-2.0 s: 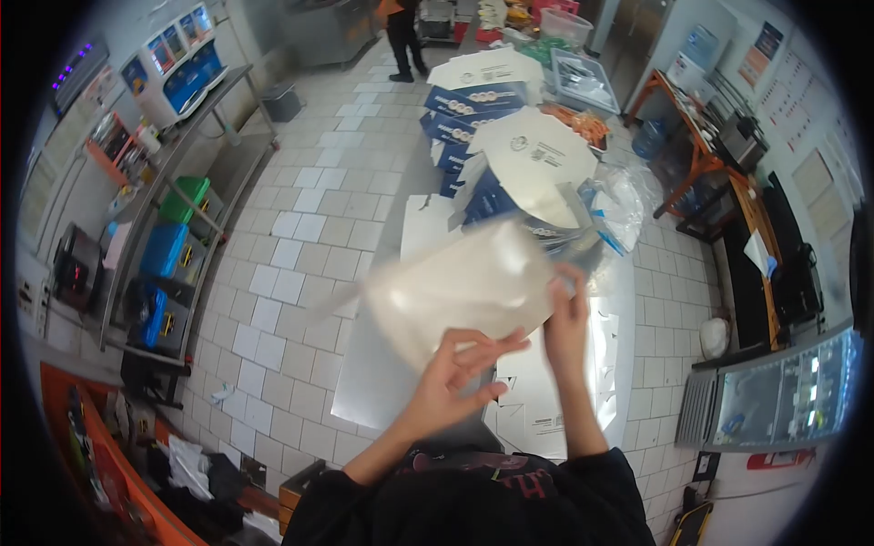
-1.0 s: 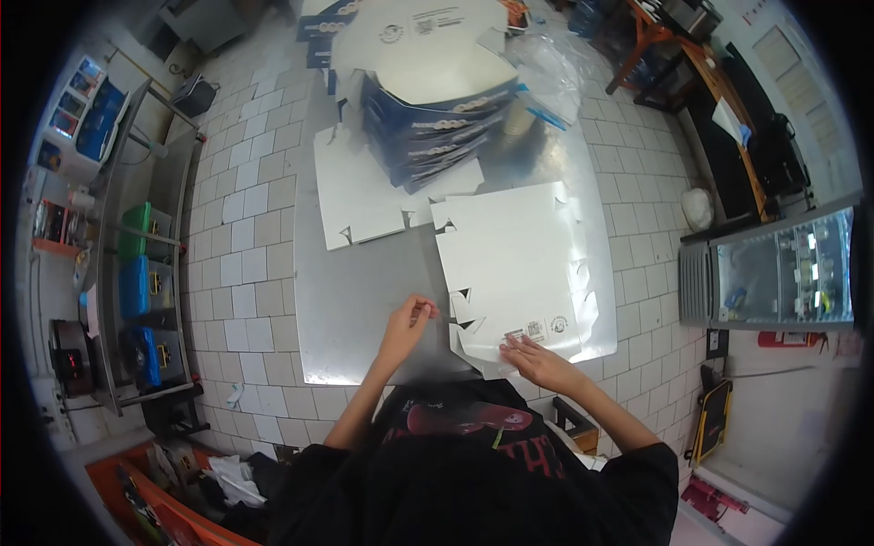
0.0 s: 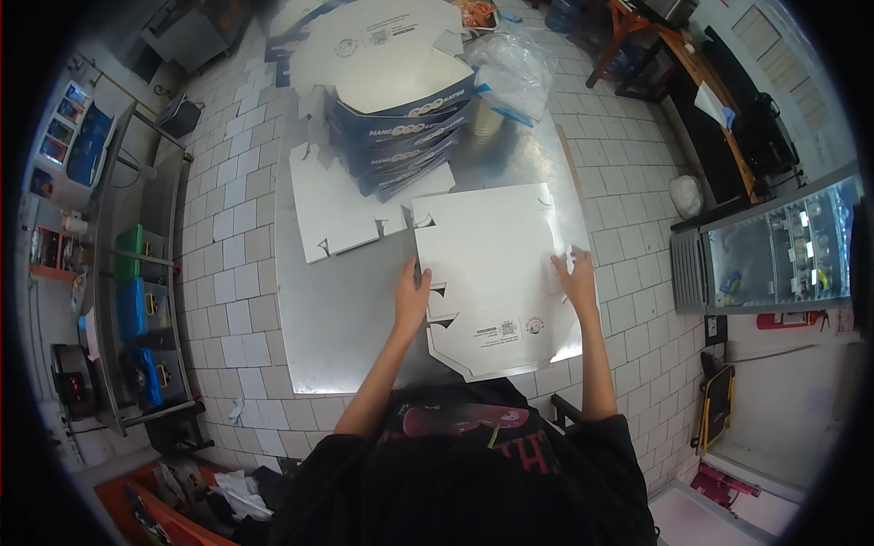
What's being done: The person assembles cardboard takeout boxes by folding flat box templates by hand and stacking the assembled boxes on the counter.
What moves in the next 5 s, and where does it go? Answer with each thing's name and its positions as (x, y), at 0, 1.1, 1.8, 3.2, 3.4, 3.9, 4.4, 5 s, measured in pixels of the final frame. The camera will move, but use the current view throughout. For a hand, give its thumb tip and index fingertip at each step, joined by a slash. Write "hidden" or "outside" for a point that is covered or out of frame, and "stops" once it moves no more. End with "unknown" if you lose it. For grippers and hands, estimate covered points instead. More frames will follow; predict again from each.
bunch of flat box templates: (492, 280) (520, 282) (525, 282) (497, 290) (496, 289) (497, 285) (498, 281) (506, 270)
left hand: (428, 270)/(415, 257) (440, 261)/(436, 261) (452, 261)/(442, 253) (411, 272)/(417, 265) (401, 289)/(414, 281) (457, 319)/(446, 309) (438, 318)/(438, 321) (421, 214)/(410, 201)
right hand: (552, 259)/(573, 248) (563, 251)/(568, 244) (582, 245)/(571, 240) (565, 308)/(557, 290) (559, 307)/(554, 303) (540, 307)/(544, 295) (549, 301)/(555, 290) (568, 207)/(579, 205)

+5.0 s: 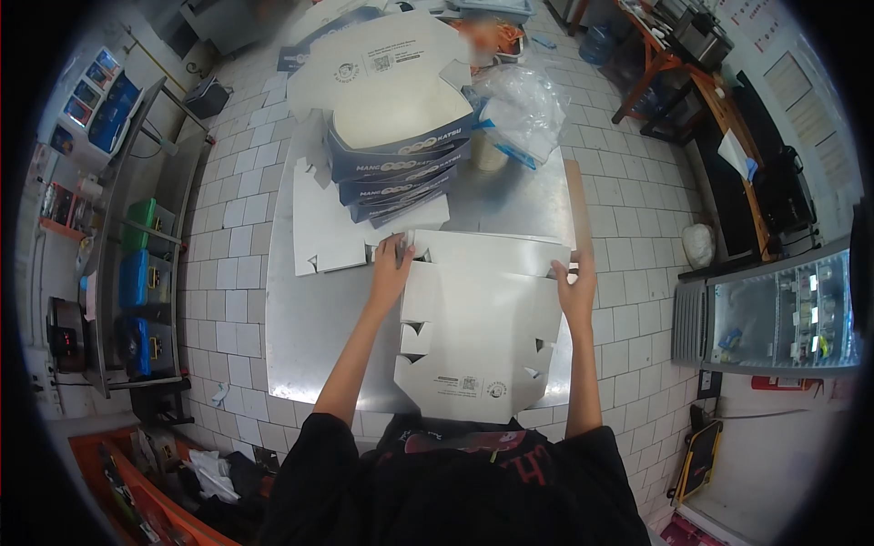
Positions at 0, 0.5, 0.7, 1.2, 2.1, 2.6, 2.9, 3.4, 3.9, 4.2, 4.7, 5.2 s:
bunch of flat box templates: (478, 321) (484, 326) (478, 328) (465, 315) (471, 332) (468, 328) (467, 331) (462, 335) (452, 335) (454, 335) (461, 334) (479, 331)
left hand: (408, 248)/(399, 233) (428, 250)/(435, 232) (437, 249)/(447, 239) (449, 237)/(446, 226) (410, 248)/(401, 229) (406, 382)/(397, 376) (407, 385)/(394, 379) (398, 370)/(403, 368) (375, 363)/(387, 358) (391, 366)/(392, 356) (401, 373)/(398, 362) (433, 382)/(428, 369)
right hand: (558, 260)/(569, 260) (569, 272)/(560, 257) (564, 271)/(554, 258) (498, 348)/(504, 294) (563, 275)/(587, 248) (522, 385)/(549, 366) (522, 390)/(549, 369) (529, 386)/(545, 377) (521, 386)/(517, 395) (519, 397)/(510, 383) (494, 403)/(501, 383) (520, 393)/(535, 374)

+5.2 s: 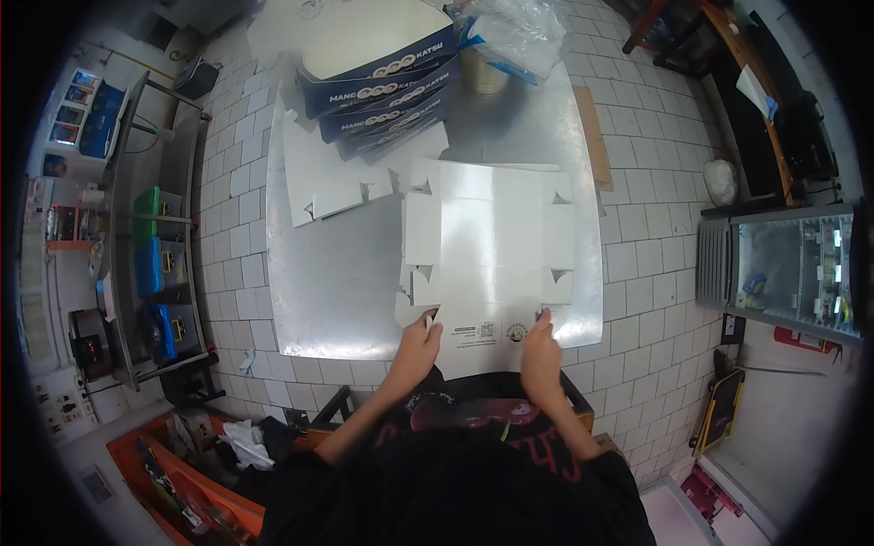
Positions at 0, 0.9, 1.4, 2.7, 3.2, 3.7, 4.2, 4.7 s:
bunch of flat box templates: (488, 265) (515, 268) (514, 260) (500, 260) (494, 276) (499, 271) (480, 274) (479, 264)
left hand: (439, 325)/(435, 310) (358, 240)/(393, 232) (482, 311)/(462, 258) (476, 285)/(475, 281) (448, 253)/(433, 212) (440, 242)/(436, 224) (423, 277)/(425, 276) (403, 274)/(382, 243)
right hand: (538, 334)/(554, 311) (628, 334)/(629, 298) (530, 325)/(546, 283) (513, 330)/(511, 296) (538, 315)/(537, 303) (548, 315)/(547, 298) (476, 280)/(488, 238) (571, 273)/(587, 241)

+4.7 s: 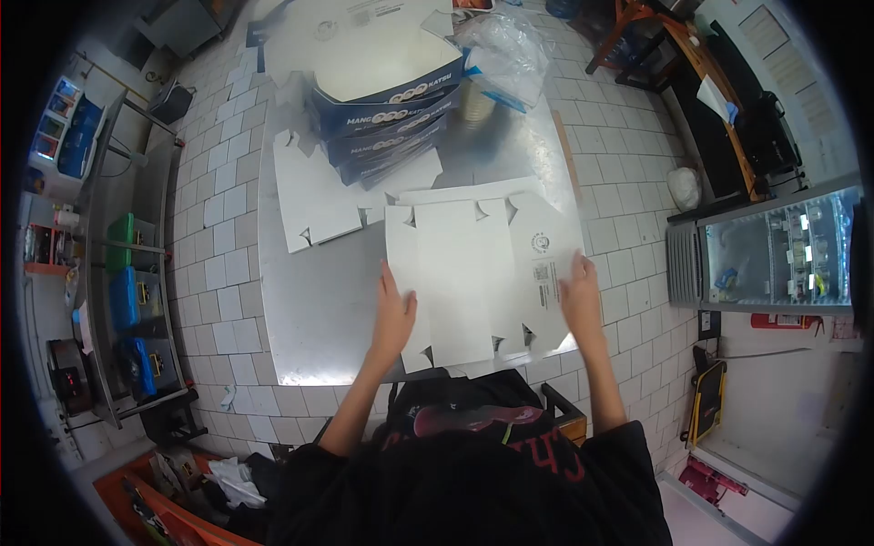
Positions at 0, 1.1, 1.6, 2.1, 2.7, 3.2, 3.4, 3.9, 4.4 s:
bunch of flat box templates: (478, 281) (495, 265) stops
blue and orange takeout box: hidden (510, 264) (432, 281) (250, 356) (229, 388) (232, 410) (223, 390) (247, 365) (248, 326)
left hand: (411, 294)/(388, 265) (500, 294)/(448, 263) (359, 308)/(393, 292) (260, 384)/(266, 369) (284, 459)/(240, 402) (252, 440)/(194, 410) (253, 429)/(193, 403) (271, 429)/(199, 384) (217, 419)/(219, 348)
right hand: (566, 281)/(578, 251) (622, 174)/(625, 148) (454, 410)/(436, 403) (331, 436)/(332, 441) (260, 426)/(260, 422) (248, 451)/(253, 446) (251, 417)/(260, 417) (247, 403)/(252, 397) (387, 326)/(376, 313)

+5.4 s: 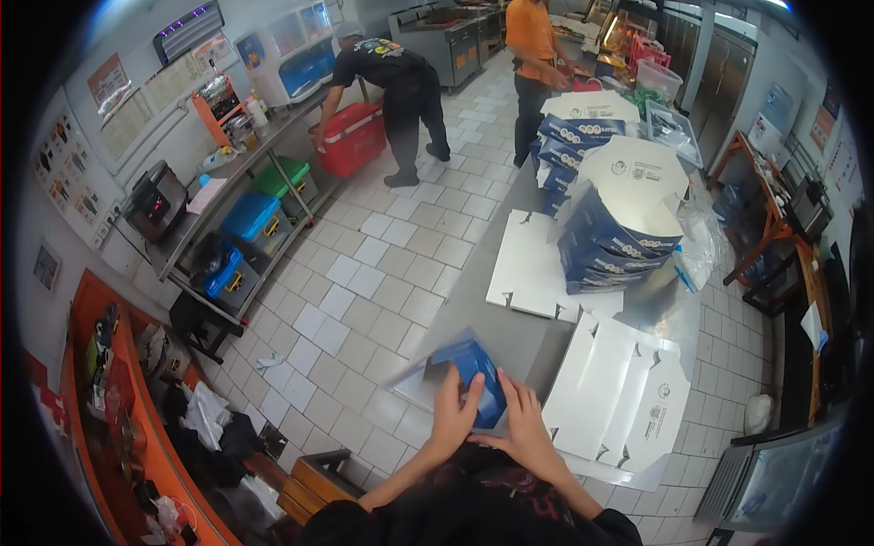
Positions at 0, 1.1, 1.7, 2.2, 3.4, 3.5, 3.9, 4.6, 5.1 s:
blue and orange takeout box: (462, 382) (507, 379) (492, 367) (504, 362) (502, 355) (503, 353) (511, 356) (538, 332) (523, 346)
left hand: (483, 377)/(474, 362) (471, 372)/(474, 360) (479, 372)/(492, 362) (498, 371)/(505, 362) (500, 360)/(494, 339) (511, 371)/(503, 343) (507, 384)/(494, 347) (499, 354)/(509, 351) (520, 368)/(511, 360)
right hand: (479, 430)/(500, 375) (506, 456)/(494, 429) (505, 433)/(504, 408) (517, 402)/(520, 382) (528, 410)/(547, 388) (532, 409)/(552, 385) (537, 410)/(556, 388) (562, 394)/(564, 379) (548, 396)/(562, 376)

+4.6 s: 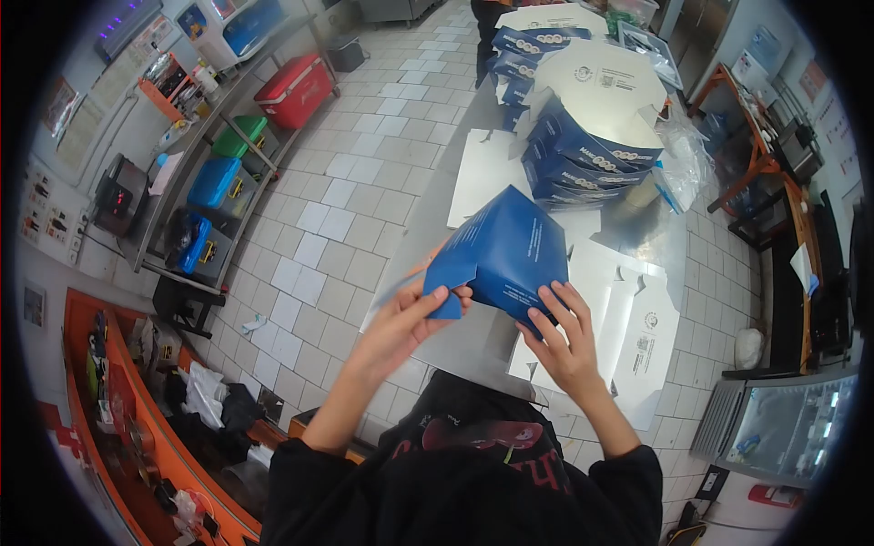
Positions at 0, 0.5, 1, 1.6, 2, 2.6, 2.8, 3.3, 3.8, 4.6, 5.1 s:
blue and orange takeout box: (497, 257) (482, 273) (471, 259) (617, 81) (621, 81) (612, 92) stops
white and blue box template: hidden hidden hidden (602, 321) (602, 321) (594, 324) (601, 324) (563, 337) (524, 311) (329, 176) (334, 234)
left hand: (442, 286)/(459, 281) (477, 300)/(468, 291) (505, 272)/(499, 259) (512, 304)/(510, 298) (606, 92)/(615, 51) (609, 147)/(604, 117) (537, 276)/(532, 262) (509, 291)/(523, 297) (494, 323)/(502, 307) (314, 247)/(309, 233) (303, 305)/(315, 234)
right hand: (529, 329)/(527, 312) (512, 332)/(524, 308) (529, 294)/(552, 262) (683, 148)/(682, 148) (549, 369)/(564, 331) (533, 378)/(538, 355) (552, 379)/(548, 362) (556, 422)/(540, 405) (482, 364)/(484, 335) (321, 282)/(325, 281) (317, 265)/(325, 258)

